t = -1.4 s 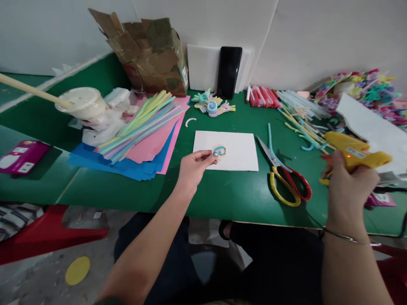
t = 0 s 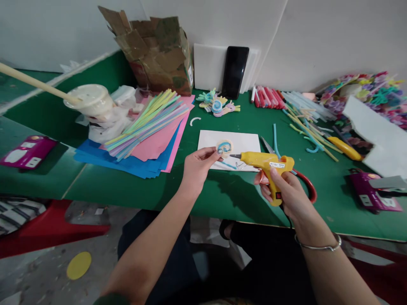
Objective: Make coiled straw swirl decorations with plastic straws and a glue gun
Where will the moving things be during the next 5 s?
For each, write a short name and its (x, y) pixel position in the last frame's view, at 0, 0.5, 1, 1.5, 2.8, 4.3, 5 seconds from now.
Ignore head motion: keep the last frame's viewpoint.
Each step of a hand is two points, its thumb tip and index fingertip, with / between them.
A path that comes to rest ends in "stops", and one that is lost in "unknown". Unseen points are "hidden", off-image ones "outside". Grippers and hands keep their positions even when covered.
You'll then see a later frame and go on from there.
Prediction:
yellow hot glue gun: (267, 164) (267, 163) (263, 164) (263, 163) (264, 163) (317, 157) (306, 159)
right hand: (269, 167)/(259, 183) (267, 167)/(259, 184) (264, 167)/(257, 184) (262, 167)/(257, 185) (262, 166)/(258, 185) (319, 154)/(315, 159) (310, 153)/(328, 149)

